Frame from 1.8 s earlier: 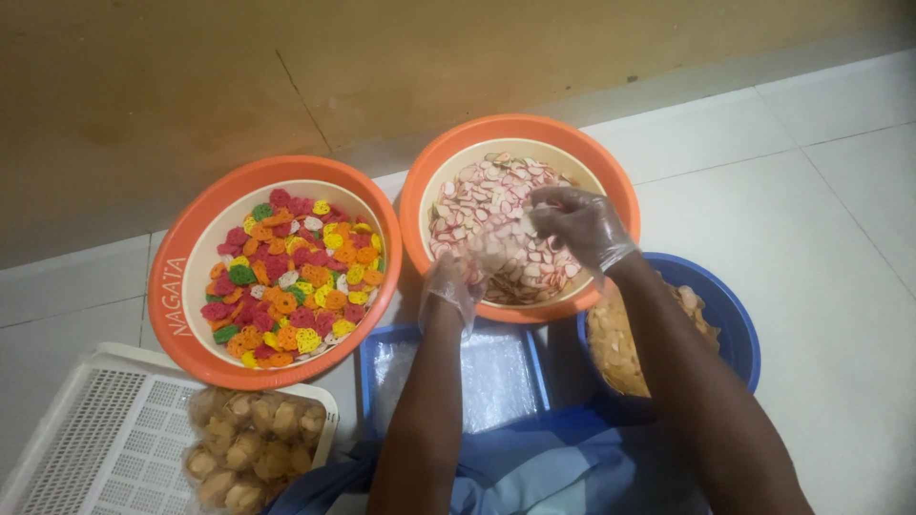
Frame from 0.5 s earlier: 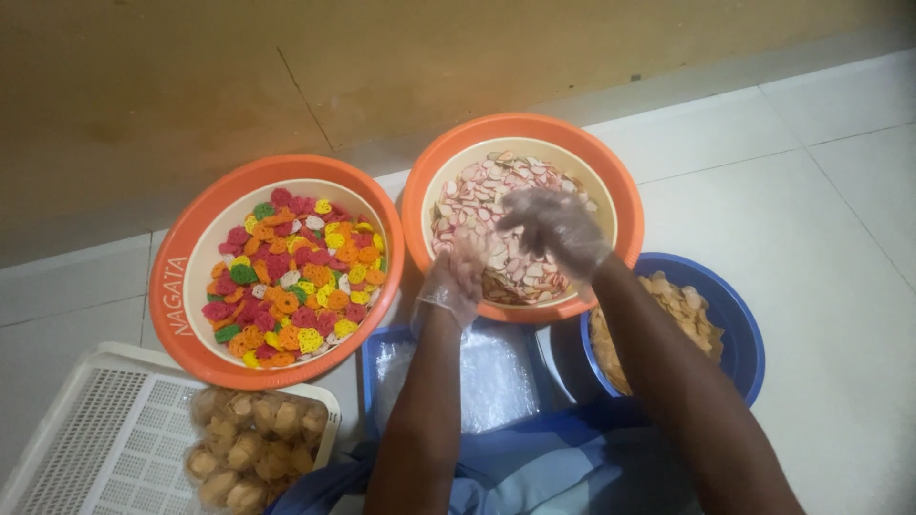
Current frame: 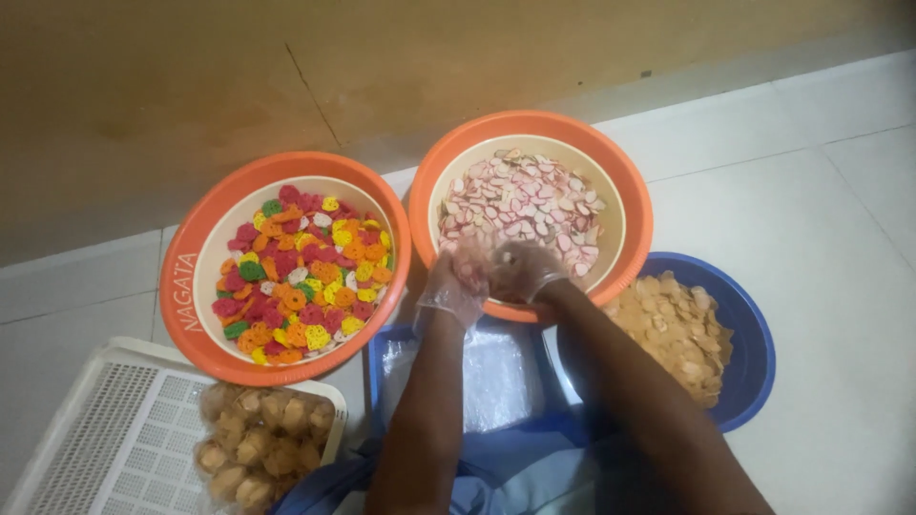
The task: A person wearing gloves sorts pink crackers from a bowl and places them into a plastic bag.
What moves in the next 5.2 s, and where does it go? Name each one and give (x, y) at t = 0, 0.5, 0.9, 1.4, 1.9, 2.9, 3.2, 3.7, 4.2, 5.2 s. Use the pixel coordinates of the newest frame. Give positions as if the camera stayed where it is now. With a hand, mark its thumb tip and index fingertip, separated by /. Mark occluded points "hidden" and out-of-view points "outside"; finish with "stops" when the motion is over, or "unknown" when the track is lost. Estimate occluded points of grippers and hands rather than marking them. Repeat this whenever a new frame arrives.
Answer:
clear plastic bag: (469, 262) (460, 261) (474, 266) (485, 266) (498, 260) (496, 265) (498, 265) (497, 261) (485, 261) (489, 267)
handful of pink crackers: hidden hidden hidden (521, 281) (560, 216) (535, 230) (535, 231) hidden hidden hidden
left hand: (450, 242)/(450, 263) (438, 246)/(437, 267) (447, 255)/(459, 272) (454, 250)/(469, 267) (458, 252)/(471, 262) (459, 246)/(477, 259) (466, 245)/(479, 258) (479, 247)/(481, 259) (466, 241)/(471, 259) (460, 250)/(474, 263)
right hand: (487, 275)/(500, 264) (473, 287)/(483, 280) (485, 297)/(500, 288) (522, 280)/(529, 282) (550, 215)/(548, 197) (527, 222)/(533, 207) (527, 213)/(528, 206) (522, 227)/(518, 203) (551, 169)/(545, 167) (516, 306)/(521, 296)

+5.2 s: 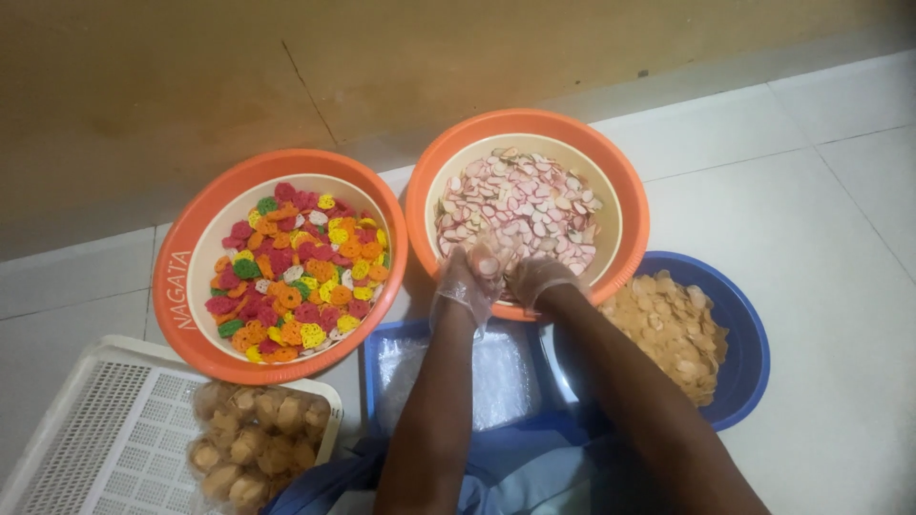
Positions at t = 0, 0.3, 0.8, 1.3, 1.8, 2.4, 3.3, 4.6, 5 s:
handful of pink crackers: hidden hidden hidden (544, 229) (511, 221) hidden hidden hidden hidden
right hand: (513, 301)/(518, 292) (499, 299)/(511, 296) (518, 276)/(522, 286) (538, 234)/(536, 218) (511, 225)/(504, 209) (505, 227)/(489, 202) (508, 290)/(523, 284) (510, 281)/(509, 297) (516, 296)/(529, 300)

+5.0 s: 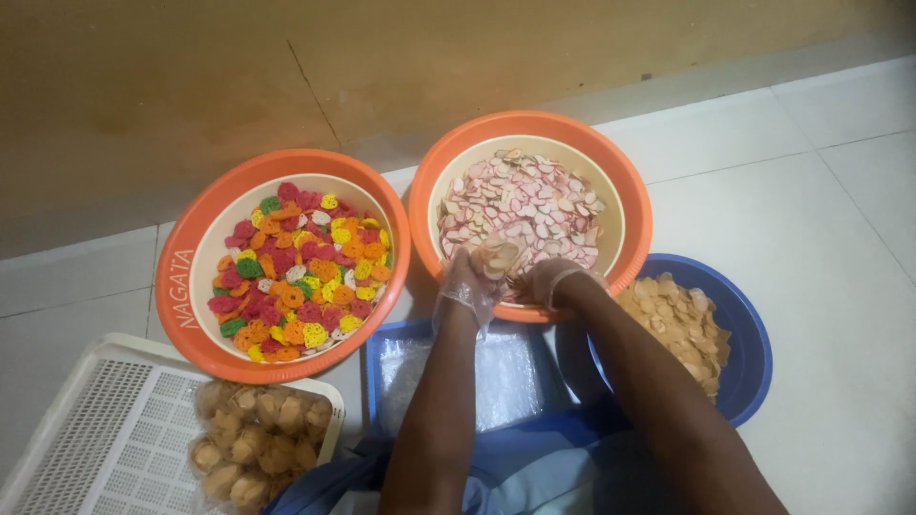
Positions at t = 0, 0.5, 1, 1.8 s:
handful of pink crackers: hidden (529, 276) (550, 216) (505, 209)
left hand: (460, 248)/(469, 266) (456, 246)/(469, 264) (470, 249)/(465, 267) (476, 257)/(473, 266)
right hand: (518, 297)/(530, 302) (527, 292)/(541, 280) (549, 226)/(548, 214) (513, 233)/(507, 219)

